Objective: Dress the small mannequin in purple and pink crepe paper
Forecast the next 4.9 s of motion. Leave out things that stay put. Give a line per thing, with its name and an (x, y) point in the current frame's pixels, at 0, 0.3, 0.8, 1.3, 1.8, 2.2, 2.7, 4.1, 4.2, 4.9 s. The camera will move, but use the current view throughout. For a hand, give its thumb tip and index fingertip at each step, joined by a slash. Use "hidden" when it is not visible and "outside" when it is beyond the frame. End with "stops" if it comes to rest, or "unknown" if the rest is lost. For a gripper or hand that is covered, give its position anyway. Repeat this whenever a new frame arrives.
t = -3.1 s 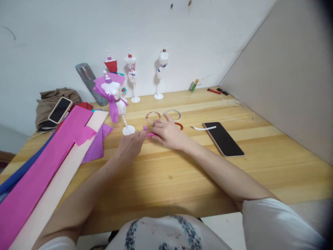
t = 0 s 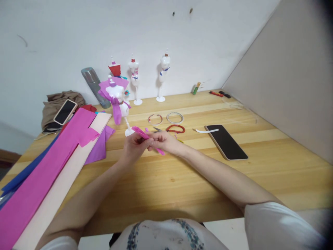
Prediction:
pleated pink crepe paper: (147, 138) (151, 139) (152, 140) (144, 135) (144, 135) (149, 139) (153, 143) (152, 141) (152, 145) (153, 143)
left hand: (155, 139)/(151, 142) (161, 144)/(154, 145) (158, 139)/(154, 149) (148, 127)/(149, 132) (145, 130)/(147, 132) (154, 135)/(154, 138) (158, 140)/(157, 144) (155, 140)/(152, 147) (155, 141)/(152, 149) (156, 147)/(157, 148)
right hand: (147, 144)/(149, 149) (156, 143)/(151, 151) (154, 144)/(148, 145) (153, 129)/(145, 143) (148, 137)/(144, 148) (153, 133)/(156, 139) (157, 139)/(159, 142) (157, 145)/(145, 127) (156, 145)/(143, 132) (155, 143)/(146, 137)

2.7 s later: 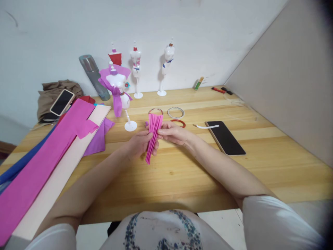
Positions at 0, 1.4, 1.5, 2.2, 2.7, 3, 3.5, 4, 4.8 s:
pleated pink crepe paper: (153, 136) (152, 134) (152, 138) (153, 137) (153, 138) (152, 139) (149, 140) (147, 134) (142, 125)
left hand: (159, 133)/(157, 138) (155, 134)/(152, 141) (155, 134)/(152, 142) (156, 141)/(157, 142) (154, 141)/(159, 135) (153, 143)/(157, 141) (152, 142)/(151, 143) unknown
right hand: (158, 132)/(160, 135) (157, 138)/(146, 120) (156, 138)/(144, 125) (156, 137)/(146, 131) (155, 139)/(146, 132) (152, 140)/(149, 138) (152, 138)/(152, 141) (158, 128)/(156, 130) (152, 129)/(152, 134)

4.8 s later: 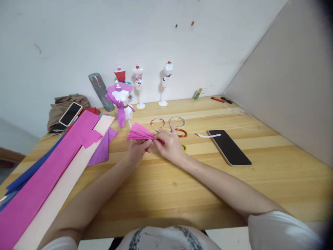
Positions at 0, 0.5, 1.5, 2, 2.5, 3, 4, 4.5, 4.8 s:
pleated pink crepe paper: (145, 135) (145, 134) (147, 147) (147, 147) (145, 149) (147, 136) (155, 114) (157, 112) (159, 114)
scissors with red and yellow handles: (176, 135) (176, 135) (171, 139) (170, 129) (168, 132) (168, 130) (175, 124) (168, 129) (167, 134)
left hand: (155, 139)/(151, 142) (157, 141)/(151, 144) (149, 150)/(149, 153) (149, 150)/(149, 152) (147, 150)/(146, 154) (151, 140)/(150, 145) (156, 123)/(153, 124) (147, 121)/(150, 126) (148, 122)/(150, 127)
right hand: (155, 138)/(154, 143) (154, 139)/(152, 142) (178, 146)/(172, 135) (168, 137)/(164, 128) (169, 131)/(157, 132) (164, 128)/(161, 126) (161, 125)/(167, 117) (159, 131)/(160, 120) (168, 137)/(164, 128)

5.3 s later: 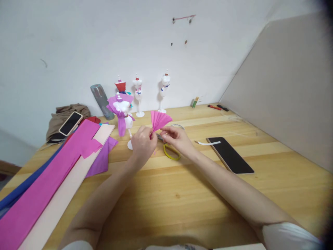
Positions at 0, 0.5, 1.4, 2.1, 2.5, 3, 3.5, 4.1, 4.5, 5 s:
pleated pink crepe paper: (158, 123) (159, 123) (158, 126) (162, 134) (163, 134) (164, 133) (158, 123) (158, 122) (155, 132) (149, 130)
scissors with red and yellow handles: (168, 146) (167, 145) (175, 129) (172, 133) (173, 133) (173, 131) (180, 123) (186, 125) (184, 122) (179, 126)
right hand: (159, 135)/(158, 132) (170, 148)/(164, 142) (167, 131)/(165, 124) (160, 136)/(166, 127) (161, 134)/(167, 129) (162, 133)/(168, 130) (171, 124)/(173, 119) (178, 128)/(172, 122) (182, 119)/(172, 118) (176, 122)/(169, 122)

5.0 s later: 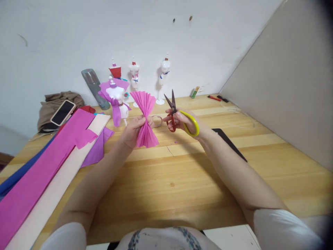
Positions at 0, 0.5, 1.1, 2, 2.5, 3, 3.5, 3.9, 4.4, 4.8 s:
pleated pink crepe paper: (146, 120) (147, 121) (149, 121) (154, 125) stops
scissors with red and yellow handles: (177, 116) (193, 135) (183, 144) stops
left hand: (150, 119)/(144, 123) (150, 119)/(145, 124) (153, 119)/(148, 125) (158, 125)/(154, 130) (158, 125)/(154, 130) stops
right hand: (174, 112)/(167, 113) (190, 144)/(179, 141) (184, 159)/(175, 154) (184, 162)/(175, 154) (183, 163)/(175, 154) (182, 162)/(177, 153) (183, 162)/(176, 154) (183, 161)/(174, 154) (184, 160)/(174, 153) (185, 159)/(176, 153)

